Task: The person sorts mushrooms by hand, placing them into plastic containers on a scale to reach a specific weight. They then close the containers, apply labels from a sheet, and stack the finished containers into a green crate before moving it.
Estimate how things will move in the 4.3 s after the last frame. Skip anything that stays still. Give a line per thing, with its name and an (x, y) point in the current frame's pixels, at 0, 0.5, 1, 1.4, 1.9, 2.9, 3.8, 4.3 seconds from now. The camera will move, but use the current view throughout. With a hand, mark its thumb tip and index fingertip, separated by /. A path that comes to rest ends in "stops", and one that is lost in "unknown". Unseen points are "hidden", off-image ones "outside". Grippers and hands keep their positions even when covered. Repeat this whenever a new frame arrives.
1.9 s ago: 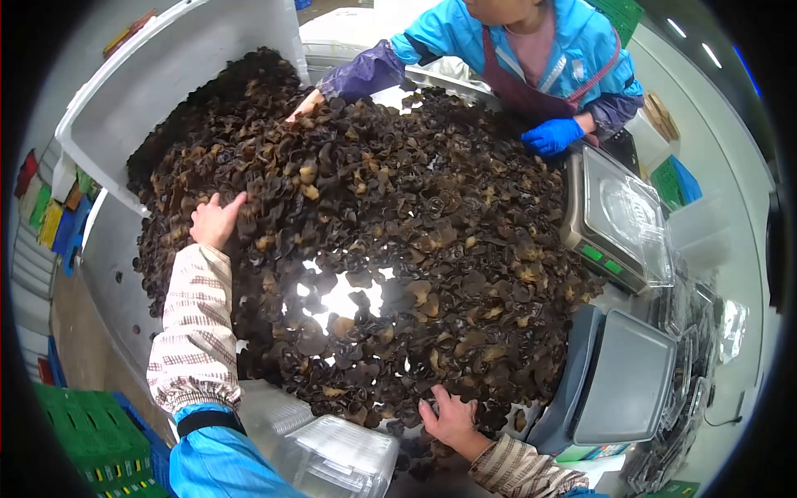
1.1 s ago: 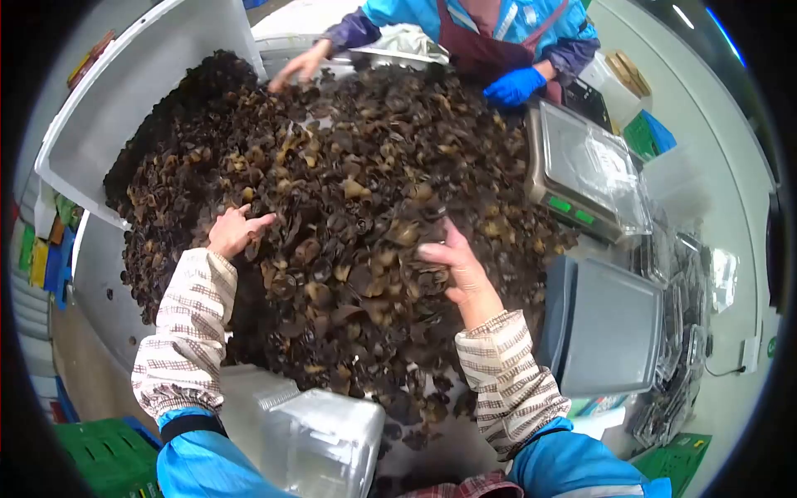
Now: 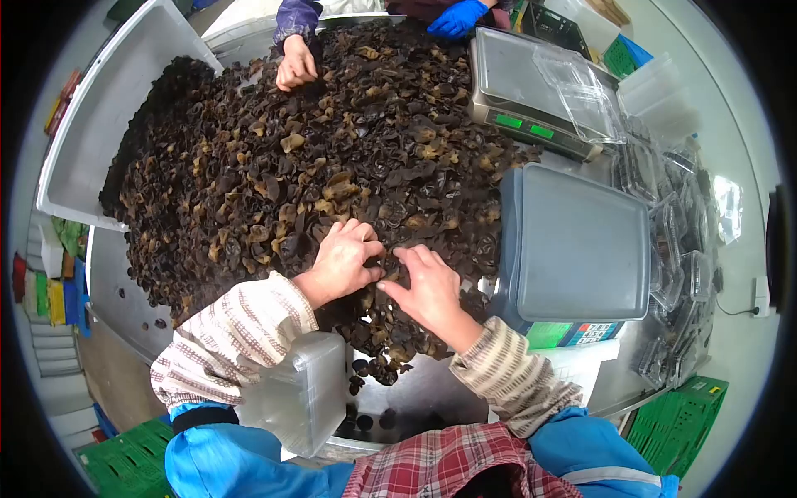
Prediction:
left hand: (376, 275)/(379, 255) (373, 275)/(367, 269) (372, 467)/(372, 471) (410, 472)/(409, 474) (203, 418)/(184, 410) (144, 219)/(131, 230) (368, 219)/(369, 167) (314, 413)/(286, 398)
right hand: (392, 283)/(402, 253) (419, 279)/(417, 249) (445, 334)/(444, 322) (442, 323)/(440, 310) (386, 305)/(397, 253) (408, 306)/(416, 271) (399, 303)/(403, 270) (385, 267)/(379, 204)

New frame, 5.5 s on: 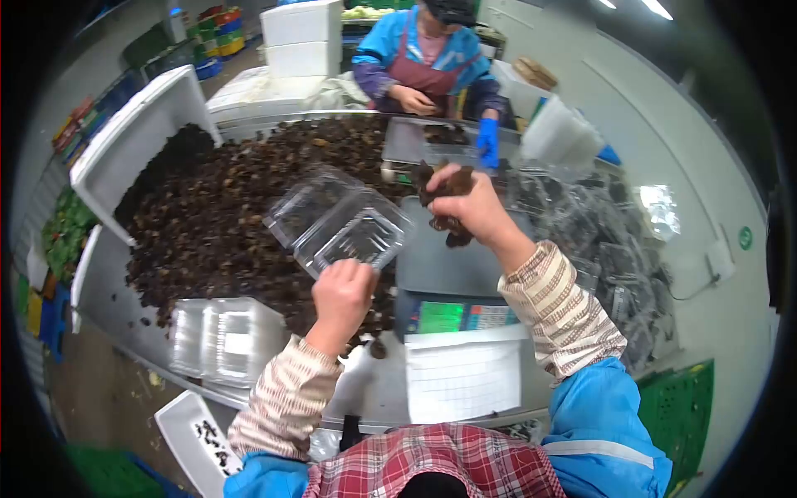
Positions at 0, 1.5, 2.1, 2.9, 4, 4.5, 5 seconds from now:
clear plastic clamshell container: (340, 224) (462, 241) (462, 241) (462, 241) (474, 258) hidden hidden
handful of dark wood ear mushrooms: (446, 202) (463, 264) (463, 264) (463, 264) (476, 252) hidden hidden
left hand: (370, 276)/(364, 281) (460, 251)/(451, 250) (371, 257)/(372, 260) (388, 275)/(387, 274) (444, 264)/(445, 256) (345, 292)/(337, 280) (298, 273)/(305, 269)
right hand: (433, 209)/(433, 196) (521, 360)/(526, 351) (540, 316)/(544, 308) (482, 244)/(475, 230) (509, 280)/(504, 259) (364, 306)/(379, 268) (305, 270)/(327, 251)

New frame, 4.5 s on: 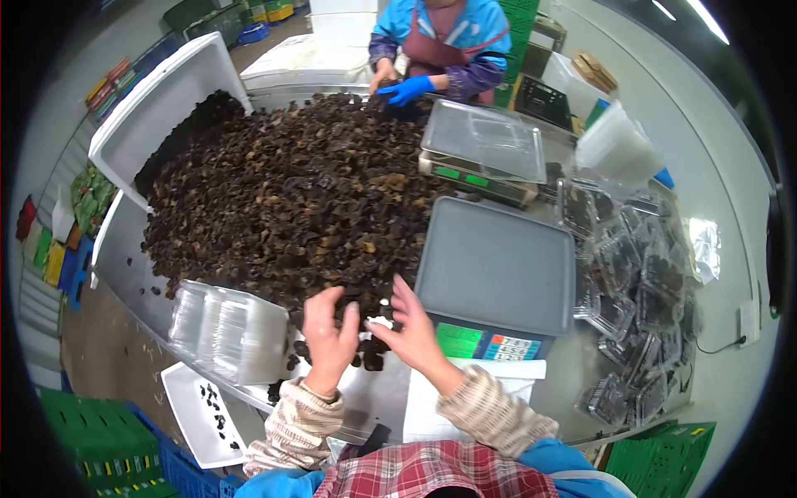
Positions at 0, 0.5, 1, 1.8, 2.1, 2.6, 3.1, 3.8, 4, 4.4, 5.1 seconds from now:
clear plastic clamshell container: hidden hidden hidden (221, 315) (316, 219) (492, 248) (491, 256) stops
handful of dark wood ear mushrooms: hidden hidden (343, 262) (388, 262) (470, 245) (492, 274) (494, 288) stops
left hand: (351, 306)/(342, 292) (311, 266)/(321, 260) (309, 244)/(318, 237) (221, 332)/(227, 335) (359, 300)/(353, 307) (480, 336)/(487, 327) (449, 303)/(446, 293) (362, 322)/(346, 303) (420, 299)/(418, 274) (402, 314)/(402, 311) (433, 351)/(422, 353)
right hand: (370, 324)/(395, 280) (317, 265)/(345, 244) (348, 256)/(351, 258) (391, 239)/(373, 234) (479, 226)/(476, 206) (484, 291)/(491, 266) (516, 262)/(514, 252) (484, 366)/(498, 368) (479, 361)/(491, 365) (480, 396)/(481, 397) (470, 414)/(471, 403)

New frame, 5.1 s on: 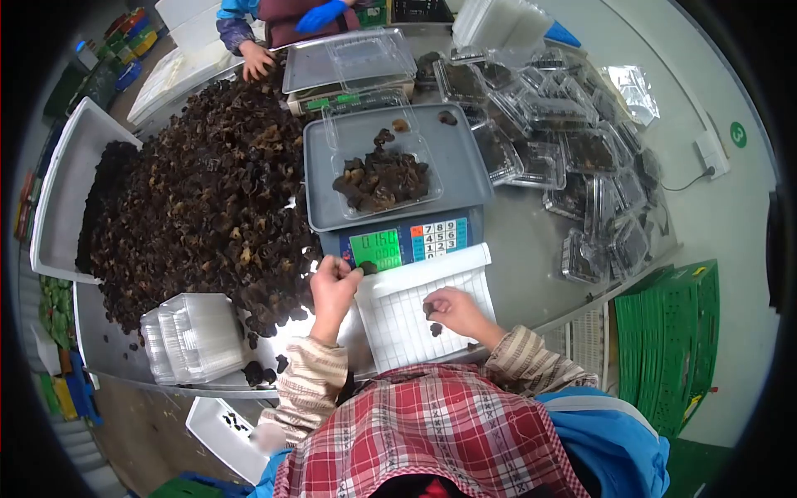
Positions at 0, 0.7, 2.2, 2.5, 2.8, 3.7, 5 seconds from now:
left hand: (355, 268)/(346, 275) (387, 262)/(376, 251) (394, 142)/(389, 119) (409, 134)/(407, 119) (397, 123)/(395, 120) (343, 316)/(332, 301) (266, 283)/(259, 274)
right hand: (431, 319)/(426, 308) (436, 290)/(434, 283) (454, 121)/(452, 122) (428, 143)/(418, 135) (440, 155)/(438, 151) (488, 283)/(492, 275) (386, 134)/(381, 130)

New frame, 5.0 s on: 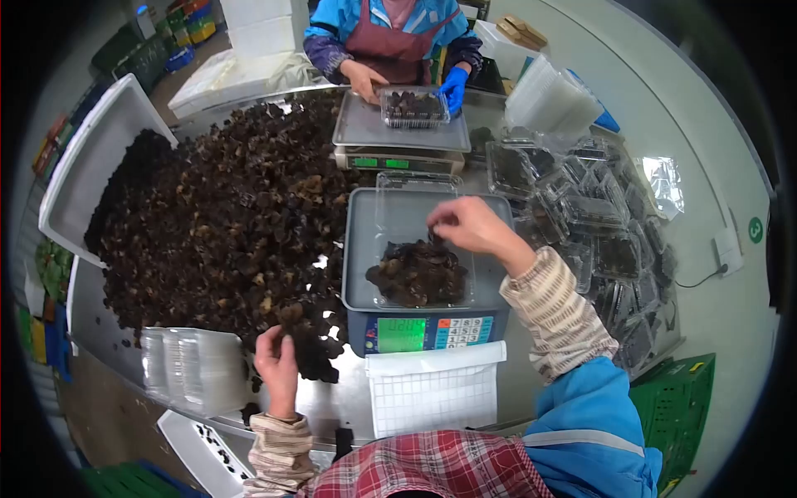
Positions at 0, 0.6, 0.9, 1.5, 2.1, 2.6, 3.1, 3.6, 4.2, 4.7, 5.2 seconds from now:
clear plastic clamshell container: (421, 239) (421, 239) (419, 241) (418, 270) hidden hidden hidden hidden hidden hidden hidden
left hand: (285, 339)/(279, 328) (313, 312)/(305, 297) (374, 284)/(372, 273) (376, 301)/(376, 291) (484, 286)/(483, 264) (309, 390)/(298, 378) (292, 417)/(254, 402) (283, 417)/(252, 403) (282, 420)/(245, 407) (305, 382)/(261, 373) (263, 301)/(266, 293)
right hand: (439, 228)/(434, 220) (513, 227)/(510, 233) (468, 184)/(466, 201) (477, 297)/(467, 261) (605, 256)/(604, 244) (470, 426)/(472, 424) (437, 427)/(441, 423) (472, 425)/(472, 421) (472, 426)/(477, 419) (321, 342)/(331, 317) (268, 297)/(273, 291)

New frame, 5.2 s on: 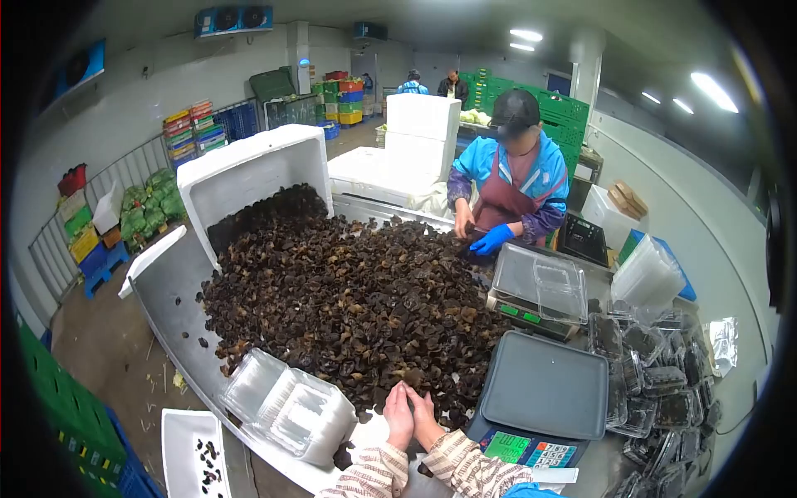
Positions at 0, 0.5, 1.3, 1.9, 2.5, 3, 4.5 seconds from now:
clear plastic clamshell container: hidden hidden (309, 407) (332, 351) (509, 375) (549, 375) (546, 380)
handful of dark wood ear mushrooms: (406, 383) (414, 391) (449, 414) (540, 386) (603, 412) (527, 402) (537, 404)
clear plastic clamshell container: hidden hidden hidden (212, 315) (268, 353) stops
left hand: (401, 390)/(401, 384) (371, 408)/(349, 385) (311, 428)/(307, 433) (330, 386)/(326, 388) (499, 423)/(506, 420) (517, 428)/(528, 419) (494, 381)/(494, 375)
right hand: (406, 388)/(408, 385) (427, 372)/(422, 373) (463, 393)/(458, 396) (556, 378)/(544, 373) (610, 406)/(599, 394) (542, 414)/(537, 391) (555, 467)/(560, 457)

